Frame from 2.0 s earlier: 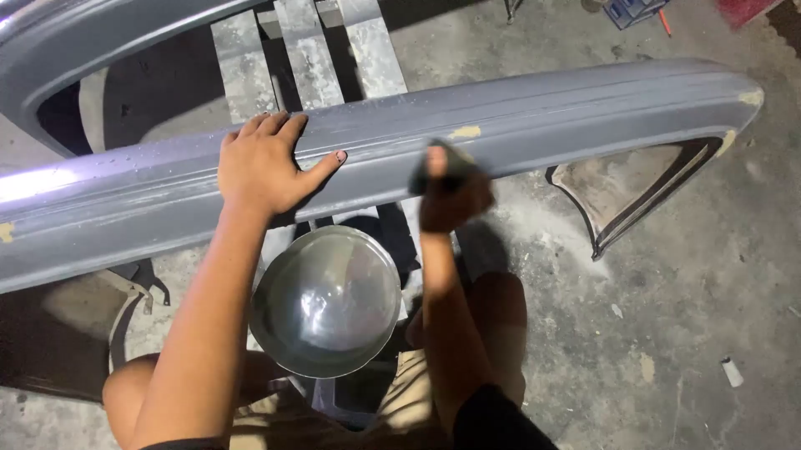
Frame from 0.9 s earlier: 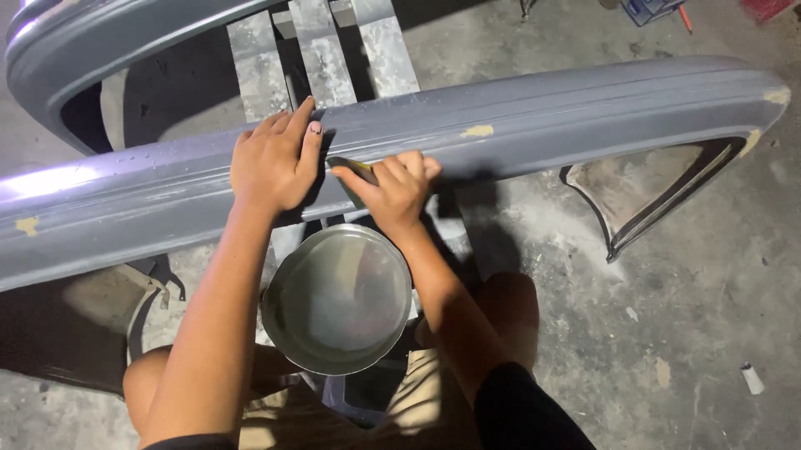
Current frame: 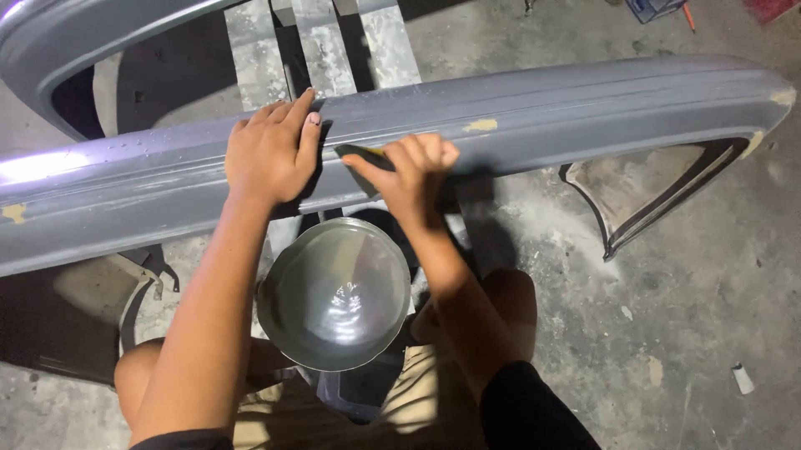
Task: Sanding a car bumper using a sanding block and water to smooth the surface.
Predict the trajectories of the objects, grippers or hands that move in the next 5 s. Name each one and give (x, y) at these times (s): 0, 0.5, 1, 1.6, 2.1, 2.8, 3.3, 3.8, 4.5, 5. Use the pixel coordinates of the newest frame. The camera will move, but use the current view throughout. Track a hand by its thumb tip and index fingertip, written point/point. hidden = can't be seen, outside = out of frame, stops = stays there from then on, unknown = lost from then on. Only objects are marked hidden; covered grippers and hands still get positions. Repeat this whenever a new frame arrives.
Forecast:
dark sandpaper-wrapped yellow sanding block: (365, 162) (383, 162) (399, 164) (459, 154) (432, 153) (345, 163) (364, 165) (449, 216) (467, 217) (465, 221)
left hand: (313, 120)/(312, 95) (305, 116)/(307, 93) (314, 120)/(313, 103) (314, 117)/(311, 100) (310, 117)/(314, 92) (292, 97)/(302, 70) (355, 198)/(331, 101) (362, 172)/(320, 87) (430, 162)/(420, 64) (471, 167)/(442, 70)
right hand: (347, 161)/(385, 164) (364, 157)/(403, 161) (373, 161)/(409, 167) (438, 138)/(473, 159) (408, 147)/(451, 142) (322, 160)/(364, 161) (346, 160)/(384, 173) (442, 203)/(457, 206) (461, 202)/(462, 209) (473, 209)/(466, 211)

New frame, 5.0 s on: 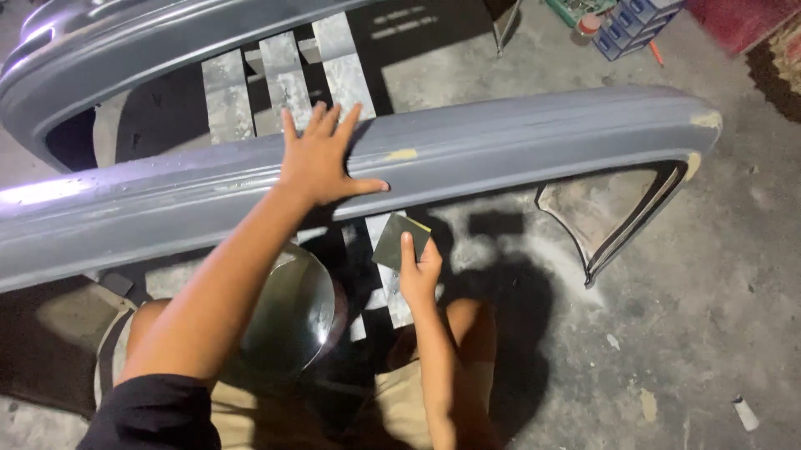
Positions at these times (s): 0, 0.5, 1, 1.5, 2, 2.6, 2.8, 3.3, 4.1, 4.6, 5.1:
dark sandpaper-wrapped yellow sanding block: (402, 243) (433, 233) (391, 193) (385, 200) (413, 188) (439, 180) (337, 206) (433, 184) (437, 179) (353, 201) (381, 192)
left hand: (390, 191)/(361, 105) (336, 201)/(305, 118) (336, 196)/(309, 122) (329, 192)/(312, 125) (311, 149)/(314, 126) (311, 144)/(314, 127) (300, 139)/(312, 123) (306, 142)/(315, 126) (317, 146)/(317, 127) stops
right hand: (409, 231)/(403, 233) (437, 235)/(443, 226) (384, 209)/(372, 181) (378, 222)/(364, 188) (401, 203)/(408, 180) (431, 195)/(436, 169) (328, 225)/(313, 199) (378, 217)/(369, 188) (420, 197)/(432, 169) (344, 224)/(328, 195) (380, 204)/(367, 182)

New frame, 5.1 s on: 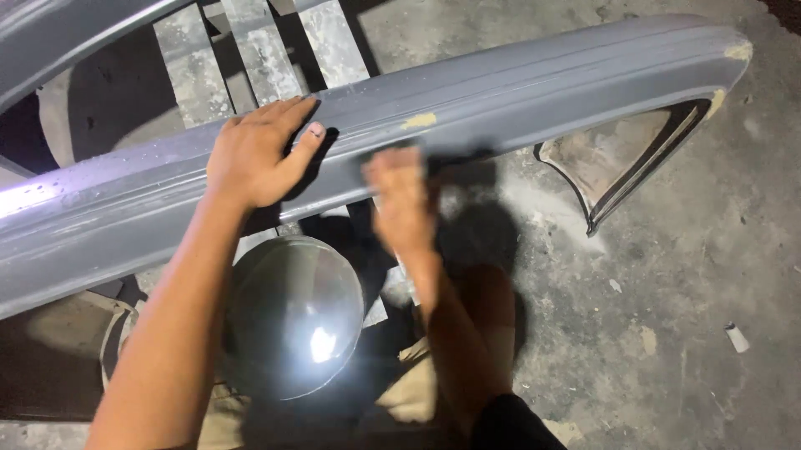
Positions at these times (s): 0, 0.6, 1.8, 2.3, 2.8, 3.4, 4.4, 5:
dark sandpaper-wrapped yellow sanding block: (394, 169) (398, 165) (367, 179) (400, 162) (419, 157) (358, 172) (334, 179) (362, 166)
left hand: (319, 127)/(315, 105) (321, 125)/(317, 107) (321, 131)/(314, 108) (312, 120)/(319, 111) (307, 114)/(321, 112) (306, 118)/(317, 111) (302, 123)/(309, 109) (313, 125)/(316, 102)
right hand: (395, 182)/(379, 159) (379, 193)/(381, 148) (364, 203)/(345, 177) (402, 186)/(389, 159) (408, 183)/(403, 149) (371, 199)/(368, 165) (342, 207)/(310, 187) (362, 201)/(343, 173)

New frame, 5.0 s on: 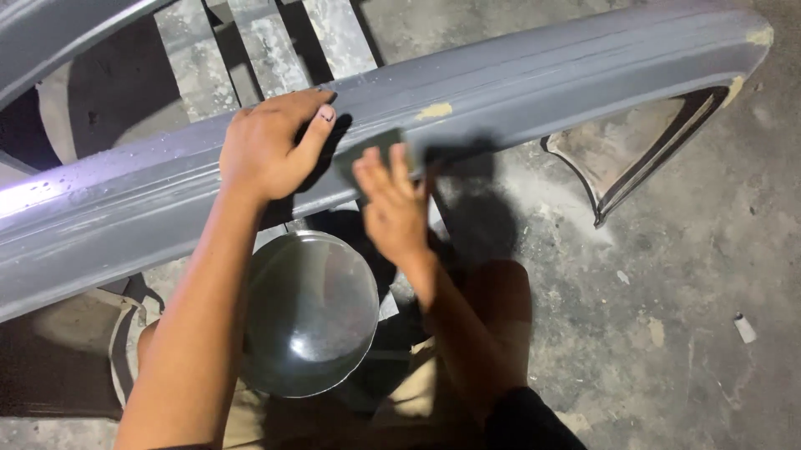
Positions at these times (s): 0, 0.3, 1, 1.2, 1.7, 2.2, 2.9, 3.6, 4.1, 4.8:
dark sandpaper-wrapped yellow sanding block: (374, 159) (395, 158) (386, 160) (343, 182) (350, 169) (392, 167) (343, 173) (318, 184) (301, 315) (417, 215)
left hand: (327, 117)/(329, 93) (327, 115)/(331, 97) (322, 117)/(328, 99) (326, 118)/(330, 98) (319, 109)/(328, 97) (327, 111)/(332, 98) (319, 105)/(325, 95) (313, 105)/(323, 93) (344, 168)/(333, 107) (318, 143)/(311, 101)
right hand: (375, 195)/(355, 166) (391, 192)/(374, 162) (400, 195)/(375, 167) (345, 207)/(315, 184) (371, 197)/(338, 176) (409, 188)/(389, 174) (377, 197)/(341, 181) (340, 206)/(313, 192) (315, 330)/(309, 318) (438, 223)/(425, 180)

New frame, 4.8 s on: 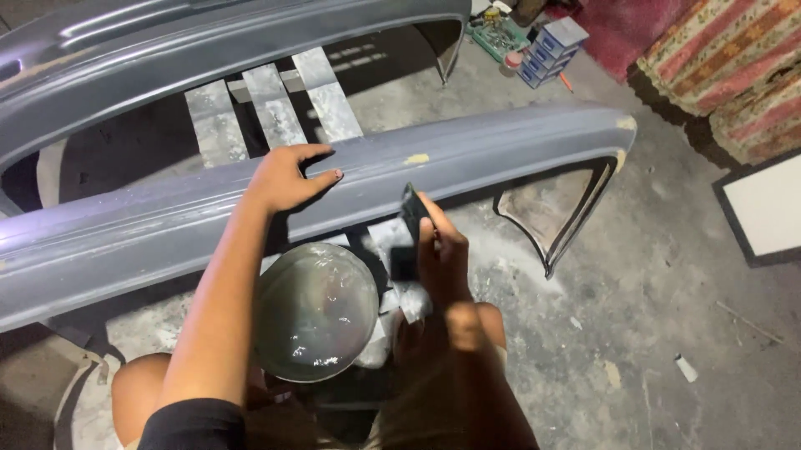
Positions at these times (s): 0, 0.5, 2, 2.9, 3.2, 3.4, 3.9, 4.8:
dark sandpaper-wrapped yellow sanding block: (414, 217) (405, 197) (396, 220) (413, 214) (413, 212) (420, 213) (364, 229) (348, 229)
left hand: (339, 173)/(334, 147) (340, 175)/(334, 152) (348, 172)/(337, 154) (351, 175)/(339, 154) (357, 184)/(340, 154) (360, 189)/(340, 154) (360, 183)/(341, 155) (351, 176)/(336, 154)
right hand: (430, 221)/(419, 194) (395, 219)/(391, 190) (379, 228)/(379, 214) (399, 229)/(402, 207) (404, 221)/(402, 204) (412, 219)/(409, 219) (364, 248)/(353, 222) (341, 233)/(340, 226)

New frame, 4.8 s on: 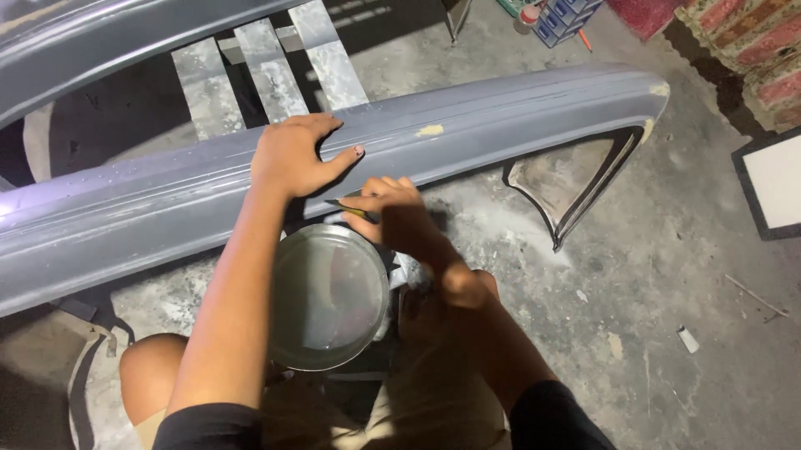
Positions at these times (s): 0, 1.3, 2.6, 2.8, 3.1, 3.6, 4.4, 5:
dark sandpaper-wrapped yellow sanding block: (354, 210) (400, 192) (357, 201) (431, 180) (357, 206) (458, 175) (399, 233) (354, 197)
left hand: (357, 151)/(340, 126) (362, 137)/(345, 124) (343, 154)/(338, 130) (346, 153)/(341, 128) (350, 153)/(340, 129) (349, 151)/(340, 128) (355, 174)/(341, 129) (360, 165)/(349, 126)
right hand: (347, 215)/(345, 208) (394, 201)/(397, 200) (352, 211)/(352, 212) (426, 186)/(427, 187) (345, 211)/(346, 211) (455, 182)/(454, 176) (410, 224)/(410, 215) (362, 222)/(354, 189)

